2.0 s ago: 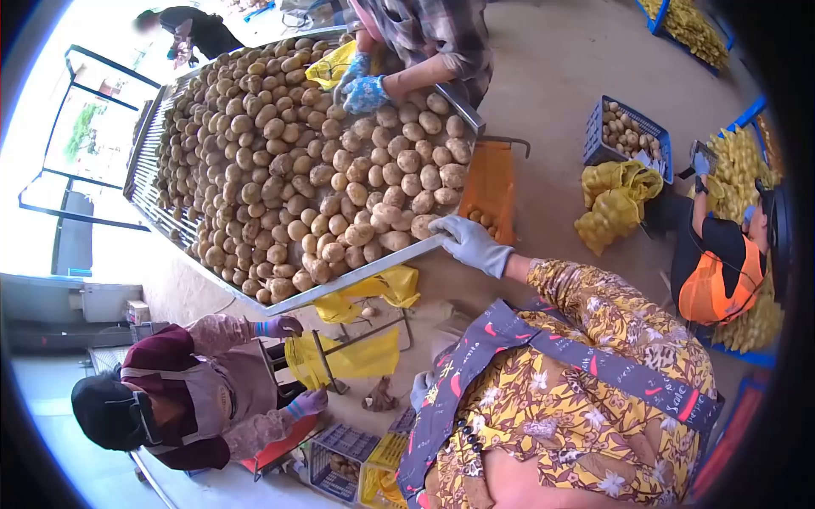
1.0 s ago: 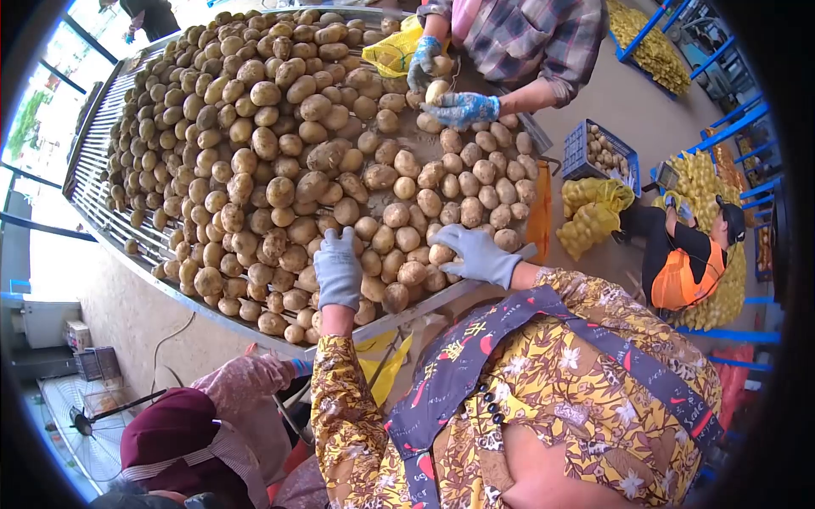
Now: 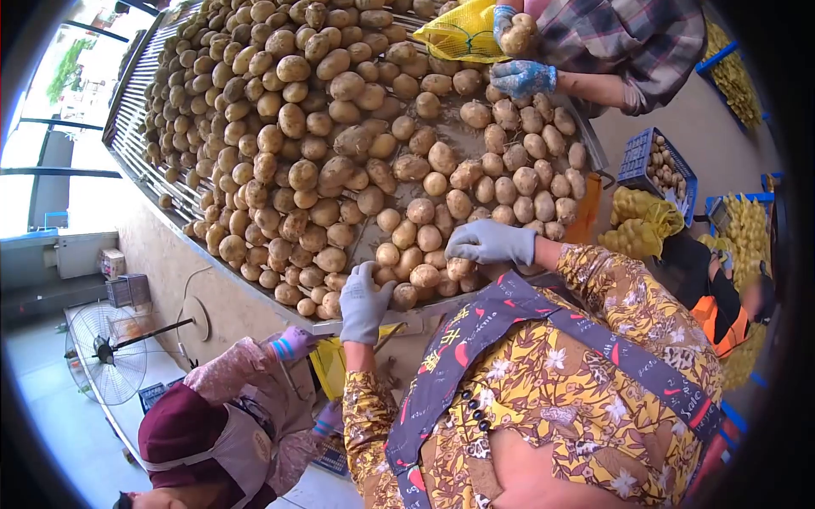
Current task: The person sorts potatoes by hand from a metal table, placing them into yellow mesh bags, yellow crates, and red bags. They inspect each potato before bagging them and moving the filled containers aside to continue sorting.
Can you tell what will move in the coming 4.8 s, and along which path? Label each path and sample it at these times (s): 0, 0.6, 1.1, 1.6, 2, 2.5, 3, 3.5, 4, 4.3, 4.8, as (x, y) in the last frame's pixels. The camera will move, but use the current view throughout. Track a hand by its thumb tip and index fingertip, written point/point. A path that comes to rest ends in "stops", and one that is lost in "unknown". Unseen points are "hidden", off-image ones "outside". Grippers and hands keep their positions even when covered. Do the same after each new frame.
pale oval potato: (460, 267) hidden hidden hidden hidden (446, 279) (441, 275) (442, 270) (444, 275) stops
pair of potatoes: hidden hidden hidden hidden hidden (382, 375) (349, 402) hidden hidden hidden hidden
pair of potatoes: hidden hidden hidden hidden hidden hidden hidden hidden (368, 248) (323, 267) (331, 256)
left hand: (393, 282)/(375, 268) (396, 273)/(375, 258) (396, 258)/(380, 235) (391, 258)/(378, 233) (378, 273)/(364, 256) (368, 371)/(376, 360) (334, 401)/(342, 391) (328, 336)/(318, 327) (365, 253)/(360, 237) (324, 262)/(311, 260) (348, 259)/(317, 255)
right hand: (457, 261)/(447, 252) (431, 246)/(420, 234) (448, 264)/(441, 245) (452, 278)/(448, 255) (455, 300)/(448, 270) (450, 288)/(445, 261) (442, 284)/(443, 260) (443, 281)/(442, 253) (447, 287)/(441, 259) stops

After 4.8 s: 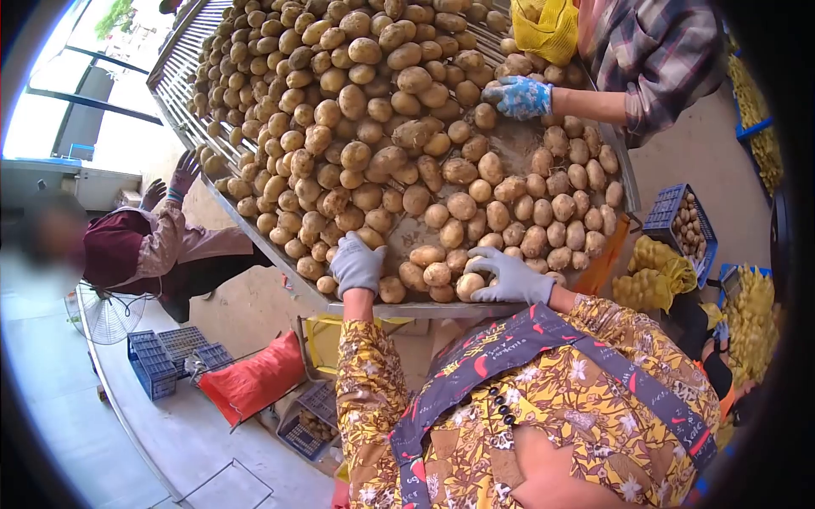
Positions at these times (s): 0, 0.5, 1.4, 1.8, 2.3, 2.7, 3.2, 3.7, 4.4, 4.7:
pair of potatoes: (365, 242) (349, 335) hidden hidden hidden hidden hidden hidden hidden hidden
handful of small potatoes: hidden hidden hidden hidden (338, 273) (309, 318) (319, 355) (295, 359) (211, 417) hidden
left hand: (382, 248)/(352, 238) (349, 336)/(350, 318) (305, 353)/(300, 346) (335, 286)/(329, 276) (354, 277)/(333, 274) (302, 308)/(316, 301) (307, 348)/(321, 336) (280, 370)/(290, 346) (227, 403)/(231, 398) (282, 358)/(285, 350)
right hand: (475, 299)/(469, 272) (466, 278)/(450, 270) (325, 327)/(313, 313) (398, 269)/(395, 255) (395, 262)/(391, 241) (370, 278)/(355, 263) (311, 265)/(307, 252) (305, 351)/(297, 341) (412, 337)/(411, 333) (430, 334)/(427, 326)

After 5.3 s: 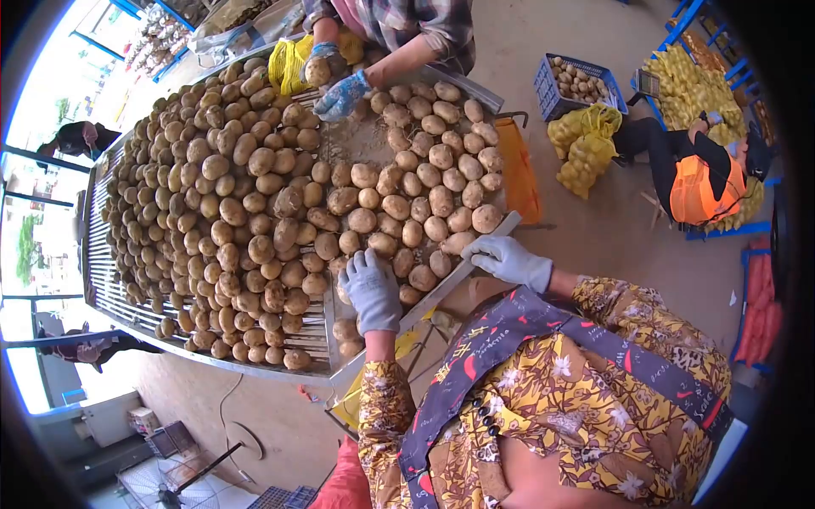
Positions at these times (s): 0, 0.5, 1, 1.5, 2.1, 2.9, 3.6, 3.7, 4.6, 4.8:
handful of potatoes: hidden (369, 192) (363, 169) (364, 217) (365, 277) (371, 481) hidden hidden hidden hidden
left hand: (388, 266)/(373, 254) (390, 270)/(370, 260) (384, 269)/(364, 262) (377, 271)/(355, 266) (352, 293)/(334, 283) (363, 485)/(363, 475) (331, 463)/(327, 456) (353, 416)/(341, 411) (435, 252)/(416, 238) (434, 252)/(414, 239)
right hand: (473, 263)/(466, 256) (373, 197)/(366, 193) (364, 167)/(358, 171) (359, 250)/(351, 244) (360, 266)/(351, 276) (361, 457)/(361, 449) (433, 356)/(432, 351) (445, 340)/(441, 333) (416, 180)/(407, 179) (418, 166)/(405, 156)

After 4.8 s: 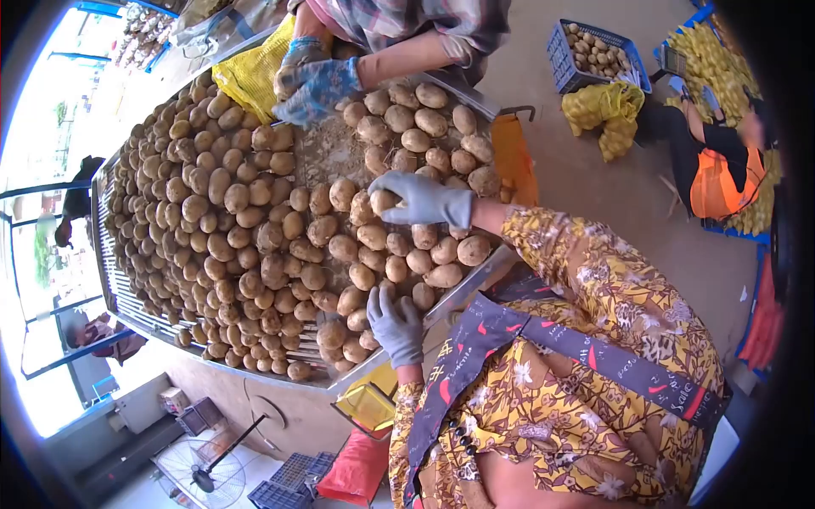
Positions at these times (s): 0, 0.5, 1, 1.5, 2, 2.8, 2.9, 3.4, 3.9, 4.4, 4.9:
handful of potatoes: (385, 201) (377, 263) (382, 290) (340, 358) (335, 400) outside outside hidden hidden hidden hidden
smooth pale potato: hidden hidden hidden hidden hidden (310, 235) (311, 236) (354, 215) (526, 242) (521, 224) (484, 242)
left hand: (405, 300)/(385, 287) (401, 298)/(374, 289) (383, 307)/(354, 295) (333, 370)/(327, 340) (322, 414)/(324, 384) outside outside (360, 386)/(342, 380) (428, 251)/(418, 234) (438, 279)/(425, 259) (373, 341)/(347, 342)
right hand: (387, 218)/(375, 201) (394, 278)/(392, 272) (390, 292)/(372, 281) (332, 301)/(327, 290) (300, 244)/(286, 222) (316, 241)/(298, 224) (318, 242)/(298, 225) (363, 213)/(353, 206) (518, 215)/(510, 221) (508, 206)/(510, 192) (463, 224)/(460, 219)

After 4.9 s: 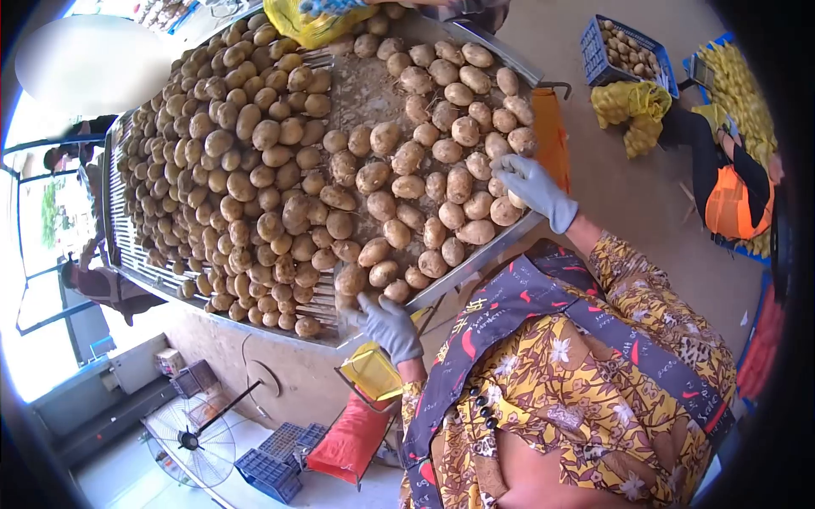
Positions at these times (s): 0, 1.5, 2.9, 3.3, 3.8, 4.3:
smooth pale potato: (517, 197) (485, 176) (339, 397) hidden hidden hidden
brown potato: hidden (317, 263) (360, 402) hidden hidden hidden
left hand: (384, 298)/(355, 295) (323, 269)/(313, 258) (357, 404)/(357, 402) (294, 323)/(267, 325) (272, 290)/(251, 294) (248, 319)/(247, 308)
right hand: (497, 175)/(494, 171) (480, 180)/(480, 174) (338, 390)/(338, 380) (355, 326)/(335, 322) stops

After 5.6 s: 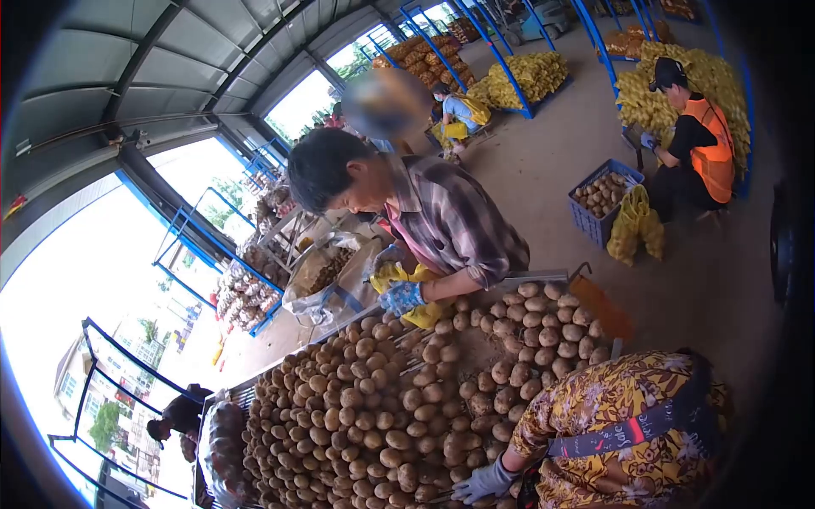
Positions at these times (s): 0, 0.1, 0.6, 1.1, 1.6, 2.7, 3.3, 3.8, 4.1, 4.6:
pair of muddy potatoes: hidden hidden (479, 504) outside hidden hidden hidden hidden hidden hidden
pair of large potatoes: hidden hidden hidden hidden hidden hidden outside (472, 495) outside outside
left hand: (462, 499)/(440, 499) (463, 500)/(441, 498) outside outside outside outside outside outside outside outside
right hand: (497, 492)/(472, 498) (497, 491)/(472, 497) (494, 502)/(470, 505) outside outside outside outside (454, 501)/(460, 502) outside outside

